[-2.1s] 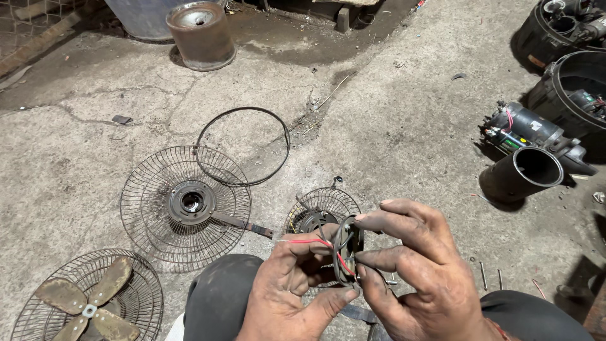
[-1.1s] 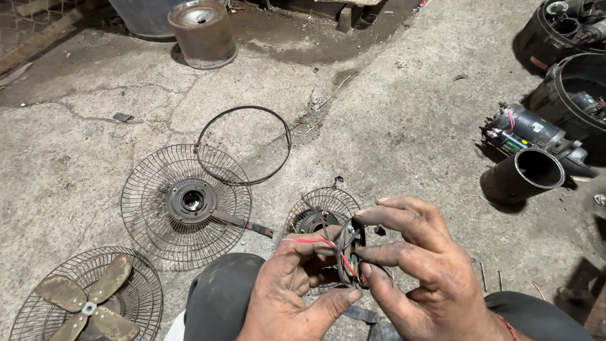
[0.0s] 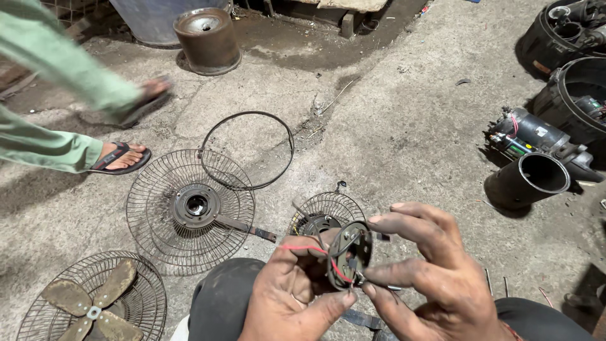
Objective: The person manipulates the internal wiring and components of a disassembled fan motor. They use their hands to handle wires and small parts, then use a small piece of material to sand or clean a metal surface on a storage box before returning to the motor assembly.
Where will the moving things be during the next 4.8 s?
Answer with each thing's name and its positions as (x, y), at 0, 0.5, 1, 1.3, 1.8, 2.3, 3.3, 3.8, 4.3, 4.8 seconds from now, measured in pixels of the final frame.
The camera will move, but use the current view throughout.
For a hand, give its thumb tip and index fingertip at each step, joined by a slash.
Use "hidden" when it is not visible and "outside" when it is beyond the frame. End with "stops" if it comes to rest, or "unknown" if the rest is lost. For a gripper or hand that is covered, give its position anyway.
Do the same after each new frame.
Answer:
round motor end cap with brush plate and red wire: (349, 256) (356, 254) (357, 262) (359, 266) (356, 269) (360, 272) (350, 301) (350, 287) (345, 285) (345, 285)
left hand: (345, 296)/(325, 251) (326, 269)/(338, 241) (332, 270)/(346, 247) (335, 272)/(348, 249) (331, 271)/(344, 251) (333, 274)/(350, 253) (322, 254)/(350, 278) (325, 252)/(350, 281) (320, 248)/(349, 275) (323, 252)/(349, 278)
right hand: (370, 291)/(373, 275) (390, 294)/(384, 277) (372, 277)/(366, 253) (369, 279)/(361, 257) (368, 280)/(362, 259) (364, 282)/(361, 258) (363, 285)/(355, 266) stops

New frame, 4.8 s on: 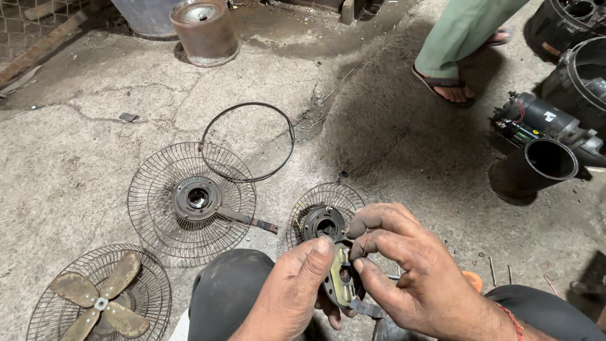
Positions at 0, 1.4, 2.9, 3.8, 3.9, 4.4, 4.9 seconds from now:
round motor end cap with brush plate and red wire: (344, 274) (343, 276) (340, 286) (340, 253) (341, 251) (340, 240) (342, 239)
left hand: (321, 241)/(348, 267) (339, 262)/(349, 242) (338, 256)/(349, 256) (331, 257)/(342, 226) (331, 258)/(340, 224) (332, 250)/(336, 211) (338, 255)/(336, 210)
right hand: (359, 269)/(357, 256) (367, 257)/(366, 246) (355, 276)/(352, 248) (359, 263)/(358, 253) (358, 262)/(359, 253) (348, 245)/(347, 240) (350, 242)/(347, 230)

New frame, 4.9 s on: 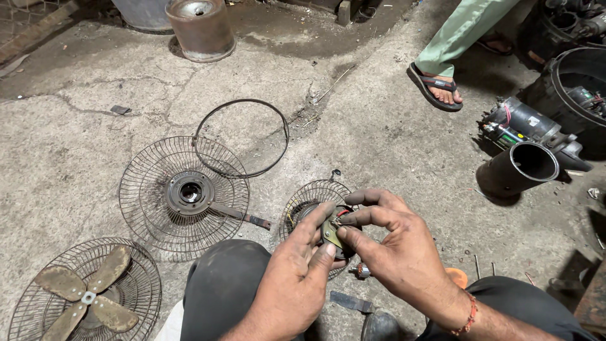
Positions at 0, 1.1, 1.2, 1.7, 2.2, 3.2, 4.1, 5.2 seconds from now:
round motor end cap with brush plate and red wire: (338, 232) (333, 248) (331, 247) (326, 247) (329, 247) (329, 248) (336, 250) (344, 248)
left hand: (334, 248)/(332, 204) (337, 256)/(340, 221) (338, 257)/(342, 225) (332, 251)/(337, 228) (334, 254)/(332, 225) (334, 258)/(337, 224) (305, 240)/(334, 225) (333, 242)/(331, 222)
right hand: (345, 235)/(343, 224) (354, 248)/(348, 231) (350, 250)/(346, 233) (343, 250)/(342, 234) (346, 248)/(344, 230) (344, 250)/(345, 234) (356, 243)/(352, 234) (353, 247)/(352, 234)

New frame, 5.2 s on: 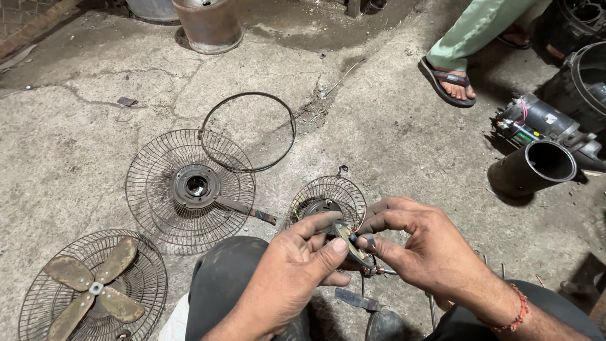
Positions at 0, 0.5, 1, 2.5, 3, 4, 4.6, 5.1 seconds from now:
small carbon brush with copper lead: (370, 243) (372, 245) (376, 248) (361, 237) (358, 234) (356, 244) stops
left hand: (342, 239)/(339, 218) (344, 241)/(342, 217) (350, 248)/(342, 220) (352, 263)/(348, 218) (317, 229)/(339, 217) (329, 230)/(347, 223) stops
right hand: (362, 244)/(361, 231) (365, 245)/(365, 232) (365, 244)/(367, 229) (367, 245)/(365, 227) (366, 243)/(363, 227) (366, 258)/(357, 240) (367, 260)/(356, 242) (369, 248)/(366, 232)

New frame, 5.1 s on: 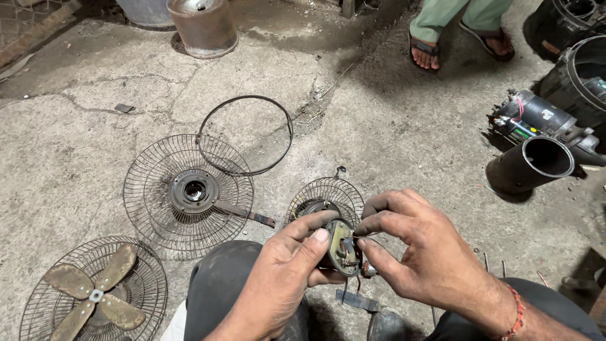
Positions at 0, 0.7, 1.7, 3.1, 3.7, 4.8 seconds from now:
round motor end cap with brush plate and red wire: (344, 247) (343, 246) (203, 269) (266, 205) (429, 233) (431, 174)
grey sandpaper strip: (358, 301) (358, 301) (358, 301) (379, 277) outside hidden
left hand: (322, 231)/(338, 220) (321, 230)/(338, 217) (142, 281)/(170, 249) (260, 177)/(274, 170) (480, 232)/(487, 231) (441, 175)/(453, 179)
right hand: (365, 248)/(362, 231) (361, 248)/(357, 236) (353, 244)/(349, 235) (392, 300)/(391, 296) outside unknown

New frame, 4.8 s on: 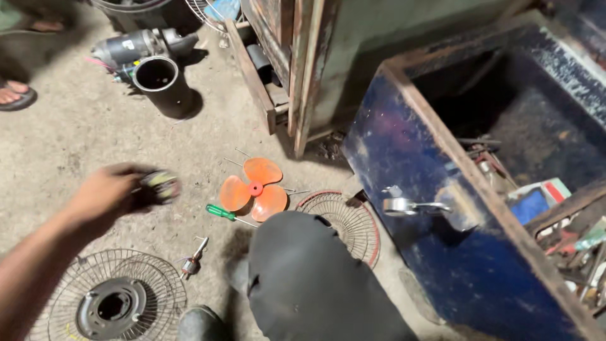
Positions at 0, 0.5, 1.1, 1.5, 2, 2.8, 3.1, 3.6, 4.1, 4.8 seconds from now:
round motor end cap with brush plate and red wire: (159, 187) (282, 217) (292, 198) (299, 176) (301, 172) (305, 162) stops
small carbon brush with copper lead: hidden hidden hidden (489, 170) (489, 155) (469, 142) (463, 135) (468, 133) (466, 138) (462, 134)
grey sandpaper strip: hidden hidden hidden (470, 167) (470, 125) (458, 142) (459, 135) (457, 138) (459, 143) (459, 148)
blue metal storage box lid: hidden hidden (503, 156) (539, 139) stops
left hand: (145, 193)/(160, 179) (278, 207)/(281, 205) (285, 192)/(287, 186) (294, 177)/(291, 167) (324, 131)/(326, 121) (459, 154)/(460, 120) (467, 148)/(462, 115) (464, 150)/(456, 103) (459, 161)/(457, 107) (460, 163)/(458, 111)

